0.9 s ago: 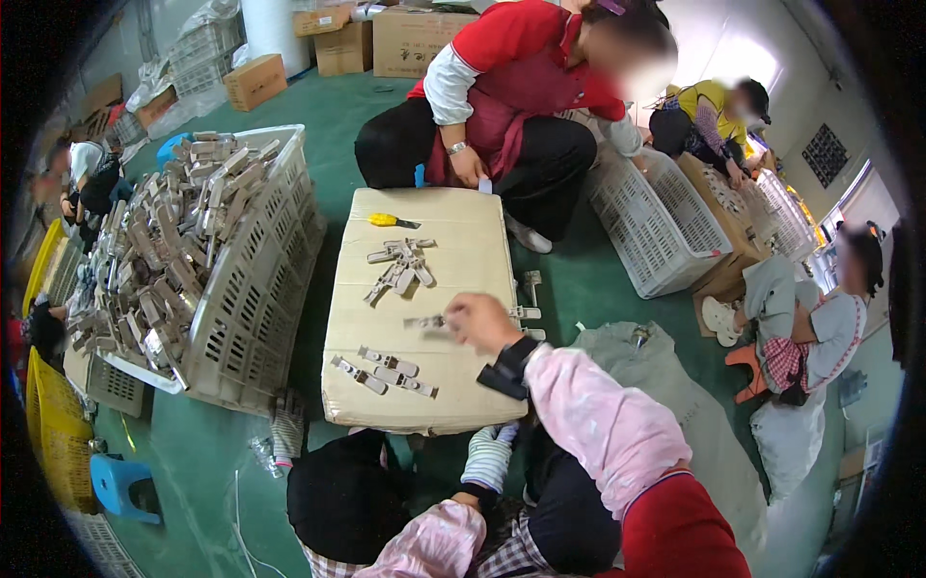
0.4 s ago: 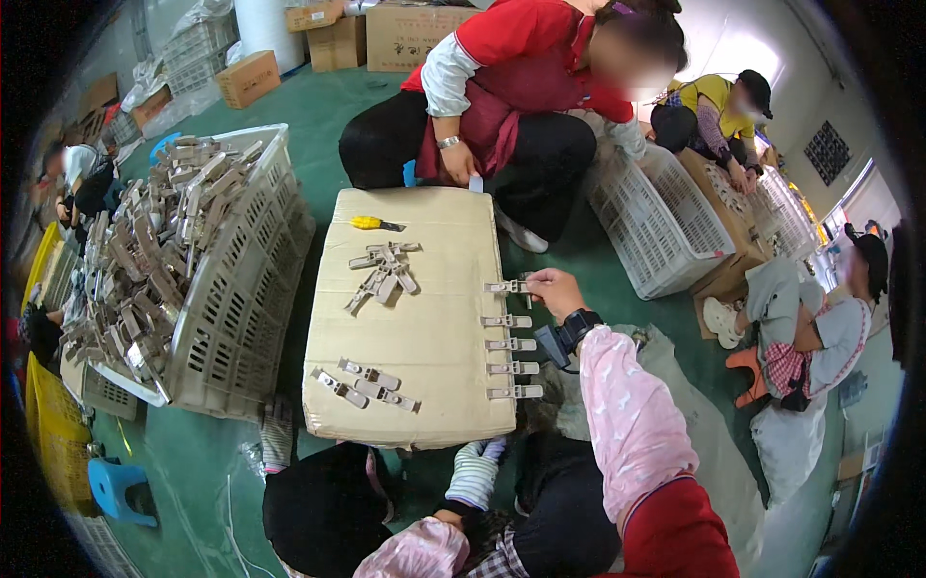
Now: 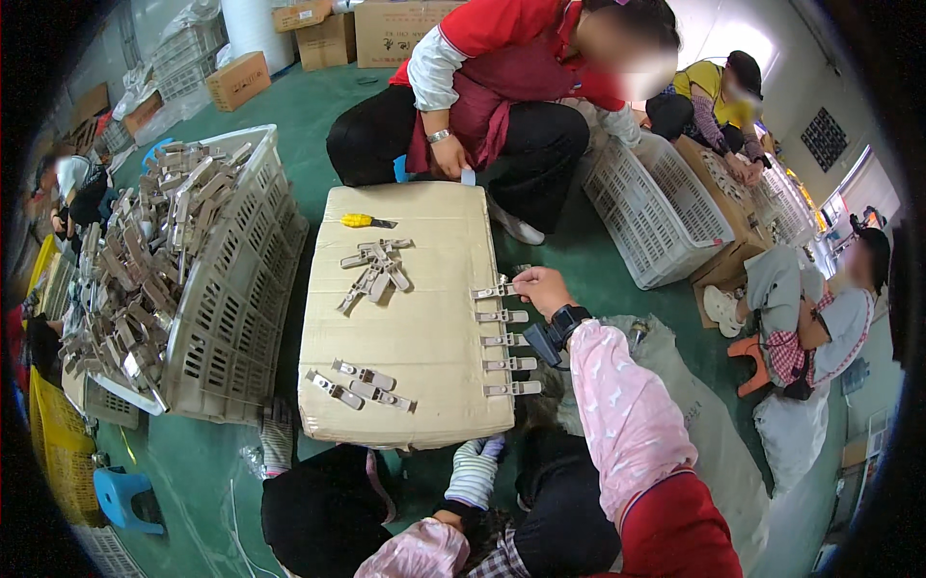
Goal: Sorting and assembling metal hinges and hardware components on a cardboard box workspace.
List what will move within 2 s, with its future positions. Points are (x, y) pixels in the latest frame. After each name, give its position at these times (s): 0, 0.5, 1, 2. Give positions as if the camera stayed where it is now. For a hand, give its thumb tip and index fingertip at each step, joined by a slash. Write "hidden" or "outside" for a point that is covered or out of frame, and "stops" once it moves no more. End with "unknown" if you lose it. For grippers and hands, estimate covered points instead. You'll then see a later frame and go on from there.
metal hinge: (382, 396) (382, 396) (382, 396) (401, 404)
left hand: (502, 434)/(500, 431) (501, 435)/(499, 430) (501, 435)/(500, 432) (510, 428)/(496, 406)
right hand: (513, 284)/(514, 283) (512, 287)/(513, 287) (510, 293)/(511, 290) (425, 398)/(416, 386)

